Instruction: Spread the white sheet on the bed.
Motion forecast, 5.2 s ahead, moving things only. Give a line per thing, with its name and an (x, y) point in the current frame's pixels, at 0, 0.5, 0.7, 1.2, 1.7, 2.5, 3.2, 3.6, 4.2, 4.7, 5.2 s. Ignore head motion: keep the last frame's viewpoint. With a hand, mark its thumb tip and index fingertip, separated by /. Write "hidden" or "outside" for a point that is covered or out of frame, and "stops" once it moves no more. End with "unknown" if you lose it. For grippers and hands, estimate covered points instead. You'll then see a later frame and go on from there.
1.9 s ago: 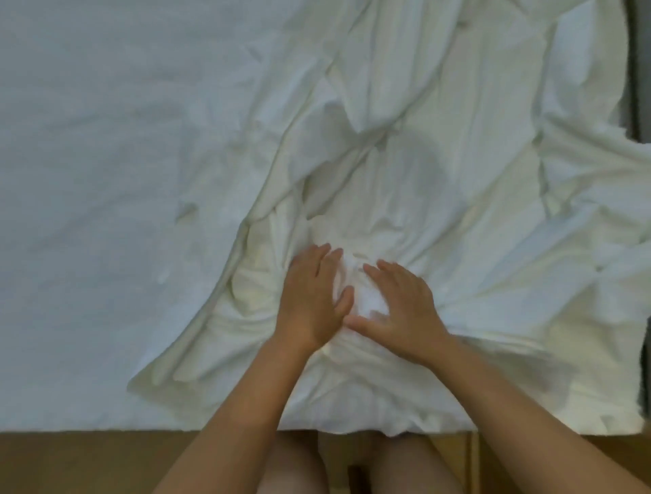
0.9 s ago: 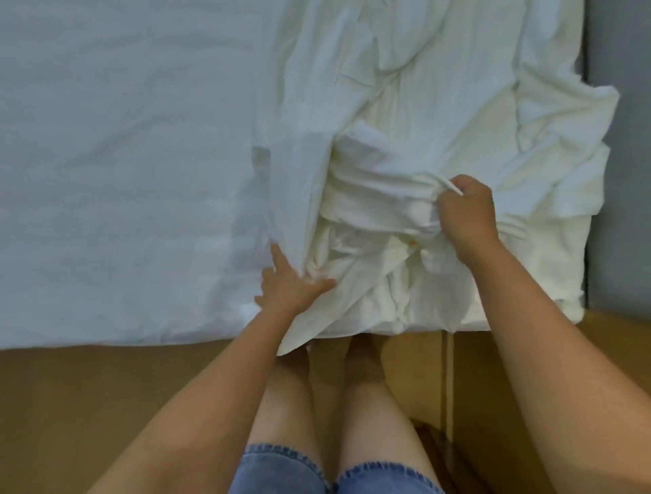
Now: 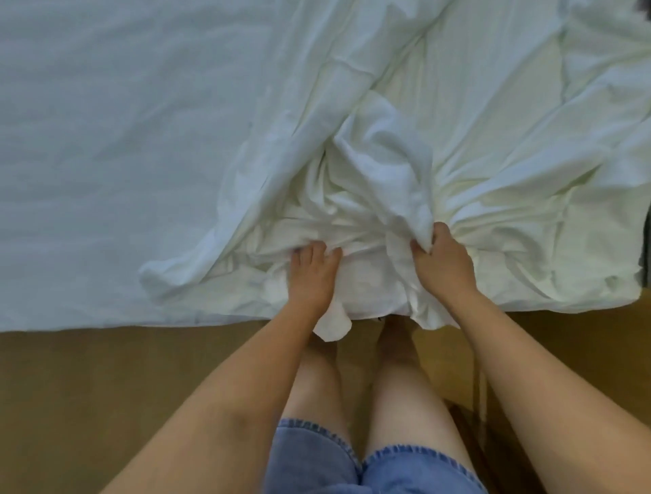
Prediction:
white sheet: (427, 132) (431, 141) (438, 140) (507, 146) (558, 169) (559, 162) (522, 161) (502, 159) (476, 147) (454, 142) (463, 161)
left hand: (324, 271)/(330, 244) (332, 297)/(332, 279) (451, 269)/(402, 226) (605, 279)/(529, 236) (510, 247)/(497, 232) (459, 234)/(465, 237) (488, 232)/(472, 213) (439, 225)/(450, 232) (346, 206)/(343, 216) (344, 207)/(329, 232) (372, 216)/(329, 222)
right hand: (414, 236)/(423, 236) (413, 254)/(421, 262) (462, 225)/(449, 246) outside outside outside/(650, 267) (570, 223)/(566, 216) (515, 219)/(515, 218) (413, 220)/(419, 216) (376, 238)/(395, 202) (470, 227)/(464, 225)

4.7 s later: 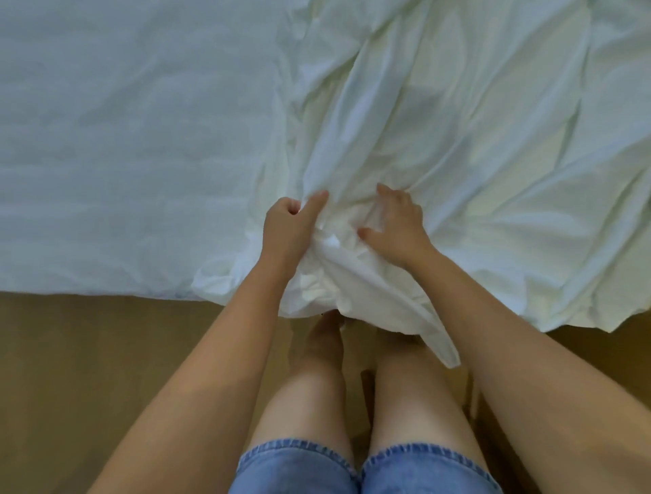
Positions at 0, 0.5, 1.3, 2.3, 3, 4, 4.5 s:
white sheet: (448, 122) (455, 144) (483, 161) (584, 123) (598, 90) (529, 102) (512, 88)
left hand: (321, 189)/(303, 215) (349, 200)/(308, 204) (372, 234)/(349, 221) (525, 209)/(532, 240) (564, 156)/(526, 162) (510, 226)/(507, 226) (353, 185)/(312, 142)
right hand: (359, 224)/(384, 187) (459, 219)/(453, 217) outside (535, 201)/(499, 205) outside (573, 268)/(606, 228) (432, 195)/(454, 145)

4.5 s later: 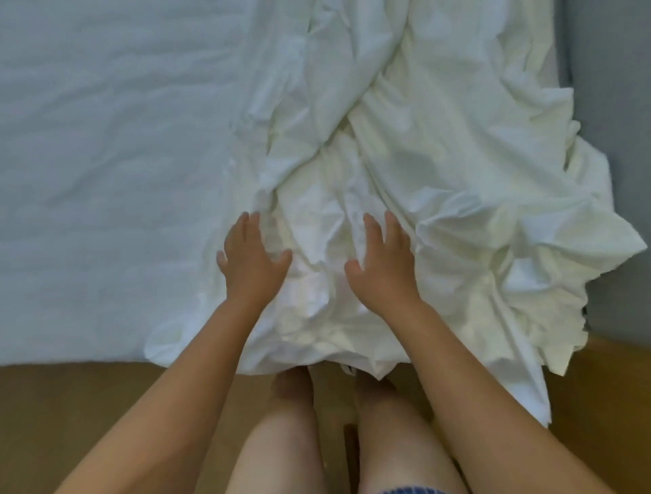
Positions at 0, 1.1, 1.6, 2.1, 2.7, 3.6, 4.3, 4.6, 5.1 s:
white sheet: (407, 163) (449, 160) (438, 144) (446, 139) (437, 137) (412, 111) (417, 124) (421, 113) (426, 102)
left hand: (288, 247)/(249, 212) (459, 295)/(438, 261) (351, 275)/(362, 320) (413, 211)/(412, 240) (386, 245)/(411, 259) (329, 283)/(322, 279) (211, 227)/(179, 189) (380, 151)/(376, 176) (223, 92)/(241, 92)
right hand: (352, 254)/(368, 209) (465, 271)/(484, 247) (454, 210)/(451, 201) (456, 217)/(480, 191) (407, 247)/(385, 258) (555, 232)/(509, 202) (367, 309)/(381, 299) (275, 270)/(290, 259) (247, 258)/(358, 181)

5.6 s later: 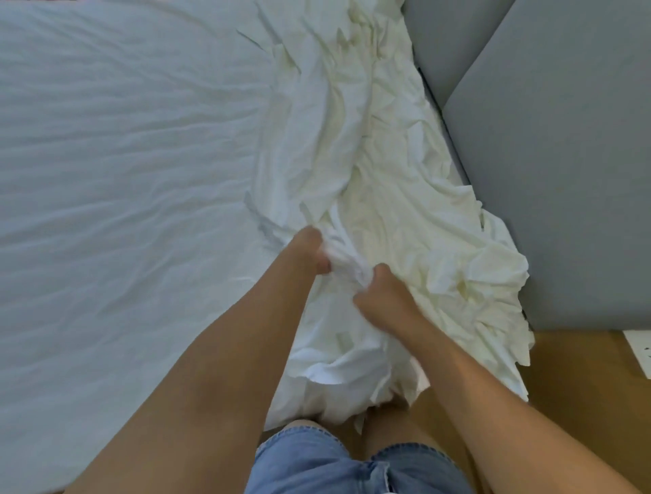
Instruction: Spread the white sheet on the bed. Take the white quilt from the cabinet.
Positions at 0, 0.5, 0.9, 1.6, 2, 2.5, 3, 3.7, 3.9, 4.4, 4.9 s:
white sheet: (371, 194) (369, 190) (369, 194) (366, 196) (320, 232) (320, 232) hidden hidden hidden hidden hidden
left hand: (332, 225)/(344, 231) (323, 249)/(361, 238) (293, 199)/(308, 200) (266, 334)/(275, 335) outside outside outside unknown
right hand: (358, 291)/(368, 280) (344, 304)/(340, 299) (329, 273)/(327, 253) (287, 352)/(283, 321) outside/(255, 484) outside outside unknown

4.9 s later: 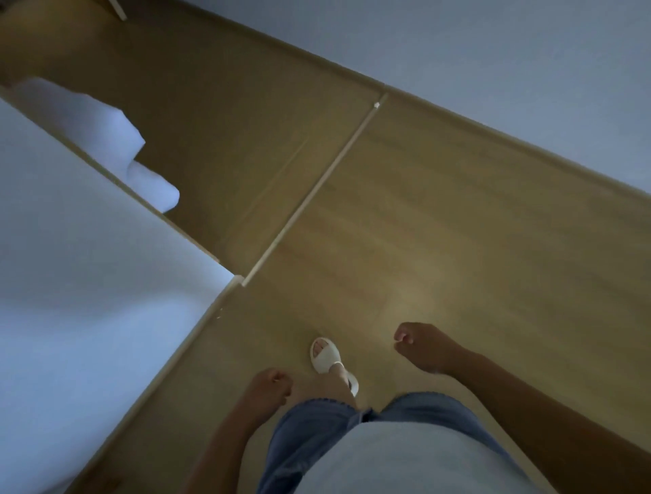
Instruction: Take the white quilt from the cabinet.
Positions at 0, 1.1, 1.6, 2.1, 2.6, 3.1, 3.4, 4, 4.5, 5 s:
folded white quilt: (97, 132) (97, 132) (97, 132) outside (47, 207) (1, 161) outside outside outside (50, 84)
left hand: (287, 378)/(291, 387) (140, 116)/(138, 124) (66, 125)/(62, 145) (56, 182)/(88, 210) (77, 200)/(120, 240) (26, 170)/(51, 194) outside outside/(9, 155) (28, 136)/(31, 174) (107, 91)/(106, 104)
right hand: (395, 339)/(394, 338) (172, 72)/(176, 80) (37, 98)/(22, 105) (50, 188)/(4, 186) (86, 202)/(45, 196) (24, 176)/outside outside outside outside (71, 64)/(72, 72)

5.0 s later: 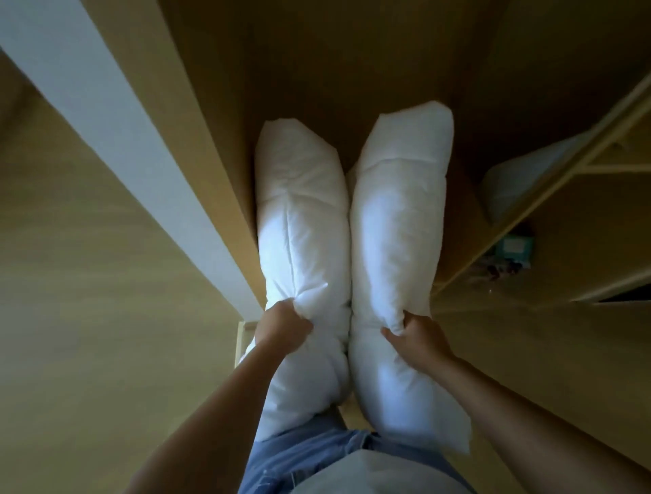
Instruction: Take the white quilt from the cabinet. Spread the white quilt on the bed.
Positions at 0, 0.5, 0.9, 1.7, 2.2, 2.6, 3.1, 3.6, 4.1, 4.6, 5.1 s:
folded white quilt: (351, 280) (315, 417) outside outside outside outside outside outside outside outside outside
left hand: (308, 326)/(303, 314) outside/(240, 470) outside outside outside outside outside outside outside outside outside
right hand: (380, 325)/(389, 323) (348, 481)/(363, 480) outside outside outside outside outside outside outside outside outside

